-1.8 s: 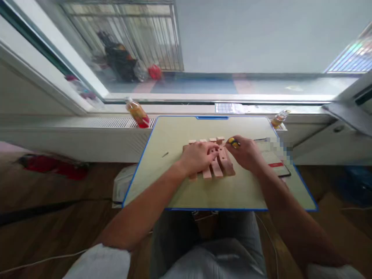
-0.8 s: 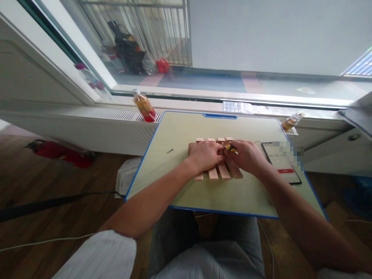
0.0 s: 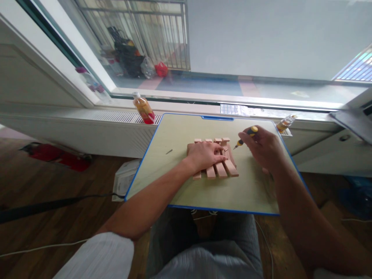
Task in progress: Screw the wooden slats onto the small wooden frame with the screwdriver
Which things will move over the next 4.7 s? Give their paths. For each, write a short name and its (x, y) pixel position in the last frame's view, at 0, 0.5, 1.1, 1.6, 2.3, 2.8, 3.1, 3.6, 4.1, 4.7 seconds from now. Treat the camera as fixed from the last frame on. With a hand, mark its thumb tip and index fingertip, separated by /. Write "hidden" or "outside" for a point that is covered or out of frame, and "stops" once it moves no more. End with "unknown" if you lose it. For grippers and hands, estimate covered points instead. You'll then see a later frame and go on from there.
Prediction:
yellow and black screwdriver: (244, 138) (242, 143) (241, 143) (238, 141) (234, 137) (233, 137) (231, 136) (230, 136) (230, 136) (227, 137)
left hand: (227, 158)/(223, 150) (227, 155)/(227, 149) (227, 150)/(227, 150) (226, 149)/(225, 150) (226, 150)/(227, 149) (226, 153)/(226, 149) stops
right hand: (241, 134)/(243, 137) (241, 140)/(242, 141) (240, 140)/(240, 142) (237, 143)/(236, 141) (232, 140)/(233, 137) (230, 137)/(230, 133) (227, 135)/(229, 133) (233, 139)/(228, 136) (225, 139)/(226, 132) (225, 138)/(225, 137)

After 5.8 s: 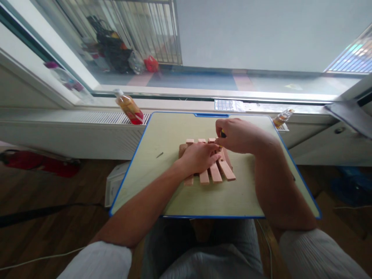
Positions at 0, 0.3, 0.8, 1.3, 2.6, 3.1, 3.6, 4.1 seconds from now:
right hand: (219, 142)/(219, 138) (220, 139)/(219, 137) (223, 144)/(219, 140) (218, 141)/(218, 136) (218, 142)/(219, 133) (219, 146)/(216, 142) (217, 140)/(223, 143) (215, 140)/(217, 128)

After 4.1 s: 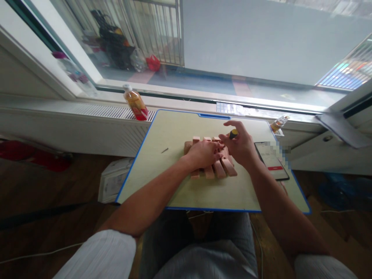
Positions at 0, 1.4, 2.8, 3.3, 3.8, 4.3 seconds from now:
yellow and black screwdriver: (232, 136) (228, 140) stops
right hand: (222, 137)/(224, 127) (229, 133)/(230, 133) (233, 136)/(234, 135) (229, 138)/(224, 135) (226, 139)/(230, 131) (227, 143)/(233, 138)

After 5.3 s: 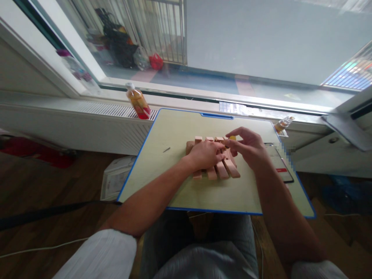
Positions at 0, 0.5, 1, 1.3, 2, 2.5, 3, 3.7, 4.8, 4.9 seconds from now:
right hand: (225, 144)/(227, 139) (229, 143)/(228, 138) (229, 137)/(234, 132) (235, 144)/(232, 143) (230, 142)/(228, 140) (230, 143)/(225, 139) (235, 143)/(223, 141) (237, 142)/(231, 140) (231, 144)/(227, 142) (227, 145)/(227, 143)

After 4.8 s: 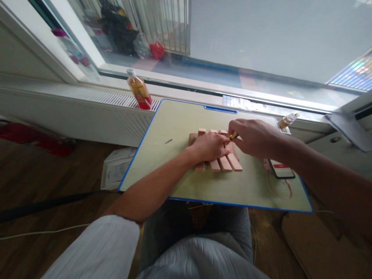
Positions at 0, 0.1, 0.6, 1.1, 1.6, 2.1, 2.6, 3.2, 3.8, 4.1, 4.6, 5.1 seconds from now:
right hand: (236, 137)/(231, 135) (232, 137)/(232, 136) (232, 137)/(231, 136) (230, 134)/(234, 128) (231, 139)/(229, 136) (233, 134)/(233, 131) (230, 132)/(235, 128) (233, 134)/(237, 130) (233, 133)/(242, 131) (232, 130)/(244, 131) (233, 136)/(238, 129) (233, 137)/(238, 132)

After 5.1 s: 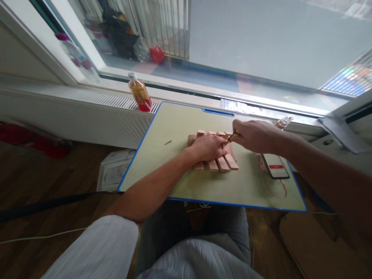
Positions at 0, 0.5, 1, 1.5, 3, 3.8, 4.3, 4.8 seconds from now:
yellow and black screwdriver: (233, 136) (232, 137) (232, 137) (232, 136) (246, 149) (249, 151) (252, 151) (253, 150)
small dark metal screw: (168, 143) (168, 143) (168, 143) (168, 143) hidden (229, 150) (233, 151) (234, 150)
left hand: (227, 151)/(225, 146) (228, 152)/(226, 146) (228, 152)/(226, 146) (228, 152)/(226, 145) (172, 146)/(168, 142) (226, 155)/(225, 153) (231, 154)/(230, 154) (230, 153)/(230, 154)
right hand: (230, 138)/(235, 134) (227, 133)/(237, 133) (229, 135)/(238, 135) (230, 135)/(237, 133) (250, 145)/(251, 149) (254, 147)/(254, 151) (258, 147)/(258, 151) (254, 145)/(258, 150)

